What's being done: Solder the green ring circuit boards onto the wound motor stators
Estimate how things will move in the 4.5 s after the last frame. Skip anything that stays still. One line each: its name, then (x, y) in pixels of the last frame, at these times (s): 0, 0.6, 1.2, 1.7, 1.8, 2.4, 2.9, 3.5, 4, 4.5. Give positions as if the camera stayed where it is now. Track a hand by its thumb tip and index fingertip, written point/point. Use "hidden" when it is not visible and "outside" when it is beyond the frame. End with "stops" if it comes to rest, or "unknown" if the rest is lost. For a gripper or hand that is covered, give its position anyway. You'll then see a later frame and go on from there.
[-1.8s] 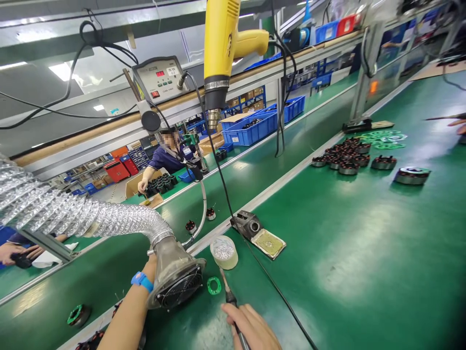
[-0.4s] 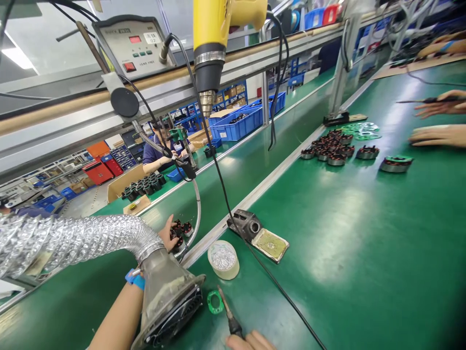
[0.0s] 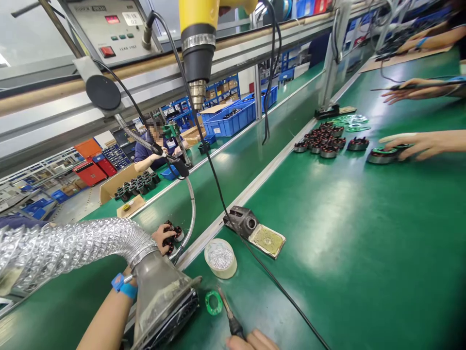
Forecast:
soldering iron: hidden outside outside outside outside (217, 328) outside hidden outside outside
green ring circuit board: (213, 302) (213, 302) (213, 302) (213, 302) (213, 302) (211, 305) outside outside stops
wound motor stator: (177, 233) (162, 243) outside outside stops
wound motor stator: (168, 239) (155, 238) (97, 343) outside outside outside stops
left hand: (171, 246)/(177, 234) (154, 255)/(154, 246) outside outside outside unknown

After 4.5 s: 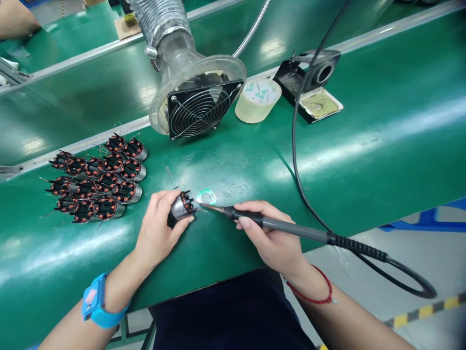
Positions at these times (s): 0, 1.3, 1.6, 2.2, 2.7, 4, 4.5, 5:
soldering iron: (280, 226) (247, 234) (231, 234) (250, 229) (213, 233) (209, 227) (192, 220) (207, 228)
green ring circuit board: (206, 197) (206, 199) (203, 199) (211, 204) (204, 221) (195, 209) stops
wound motor stator: (182, 206) (184, 206) (185, 209) (186, 228) (181, 223) (182, 217) (176, 218) (182, 217)
left hand: (188, 213)/(182, 191) (187, 213)/(187, 191) (186, 214)/(188, 193) (193, 240)/(190, 209) (181, 236)/(187, 209) (179, 221)/(187, 199) (188, 219)/(190, 200) (190, 223)/(189, 198)
right hand: (240, 216)/(236, 210) (229, 223)/(215, 208) (216, 226)/(205, 212) (216, 210)/(216, 189) (192, 233)/(195, 203) (189, 225)/(187, 197) (191, 220)/(169, 203) (196, 224)/(185, 202)

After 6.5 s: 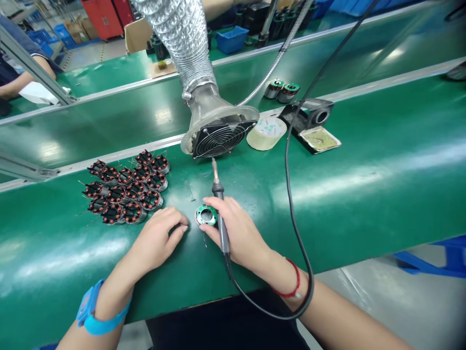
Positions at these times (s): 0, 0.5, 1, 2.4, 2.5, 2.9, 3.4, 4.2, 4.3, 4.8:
soldering iron: (221, 219) (221, 244) (277, 245) (222, 246) (224, 248) (237, 244) (271, 241) (220, 241) (221, 241) (218, 232)
green ring circuit board: (207, 215) (201, 222) (202, 223) (202, 226) (203, 227) (200, 222) stops
wound motor stator: (205, 217) (201, 224) (202, 225) (202, 228) (202, 228) (201, 224) stops
left hand: (185, 226)/(187, 230) (193, 218)/(191, 225) (190, 218)/(189, 224) (195, 222)/(195, 224) (195, 221)/(196, 222) (188, 223)/(190, 227) (184, 225)/(186, 229) (186, 225)/(187, 230) stops
right hand: (203, 225)/(201, 202) (208, 233)/(195, 221) (236, 236)/(226, 225) (205, 239)/(193, 218) (209, 237)/(194, 219) (216, 230)/(205, 212) (239, 239)/(226, 228) (209, 234)/(194, 211) (208, 233)/(193, 211) (200, 234)/(197, 208)

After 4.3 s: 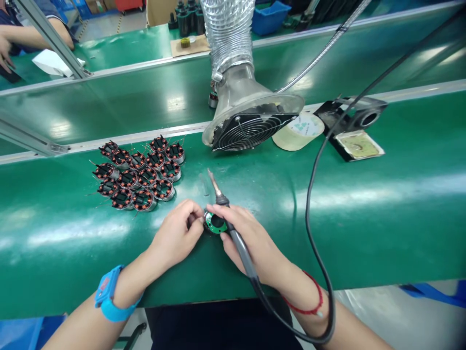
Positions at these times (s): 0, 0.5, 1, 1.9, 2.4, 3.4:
soldering iron: (239, 243) (236, 233) (236, 251) (296, 262) (240, 234) (245, 229)
green ring circuit board: (216, 222) (212, 219) (208, 220) (211, 220) (211, 219) (225, 208)
wound motor stator: (215, 224) (211, 221) (208, 222) (211, 222) (207, 221) (224, 211)
left hand: (199, 221)/(203, 221) (202, 220)/(202, 225) (199, 220)/(197, 227) (194, 219)/(194, 225) (205, 231)/(204, 209) (211, 233)/(212, 204)
right hand: (223, 232)/(211, 206) (214, 231)/(216, 204) (223, 238)/(210, 222) (256, 248)/(243, 232) (217, 227)/(217, 200) (223, 217)/(228, 195)

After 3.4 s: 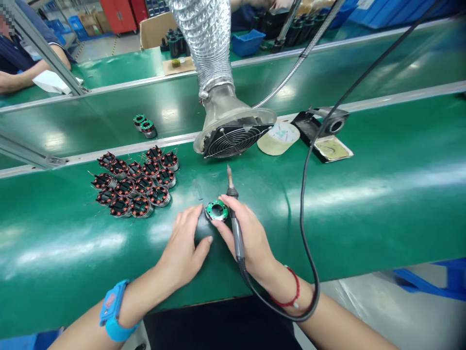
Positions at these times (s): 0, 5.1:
soldering iron: (236, 228) (400, 120)
right hand: (216, 218)/(219, 198) (457, 108)/(428, 118)

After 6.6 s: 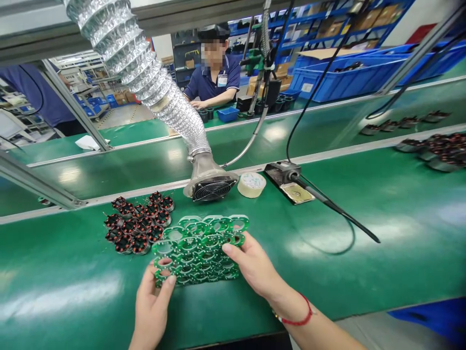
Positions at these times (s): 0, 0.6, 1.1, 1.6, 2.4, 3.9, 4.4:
stack of green circuit board panels: (200, 253) (226, 249) (207, 265) (195, 265) (207, 295) (196, 294) (232, 259)
single green circuit board panel: hidden (53, 263) (33, 276) (33, 276) (33, 276) hidden hidden
left hand: (172, 273)/(164, 272) (47, 277)/(33, 277) (170, 309)/(164, 250) (185, 278)/(189, 252) (200, 315)/(207, 296) unknown
right hand: (223, 240)/(216, 227) (232, 236)/(234, 229) (215, 271)/(209, 255) (212, 267)/(199, 245) (209, 286)/(199, 270) (205, 286)/(191, 269) (241, 238)/(230, 239)

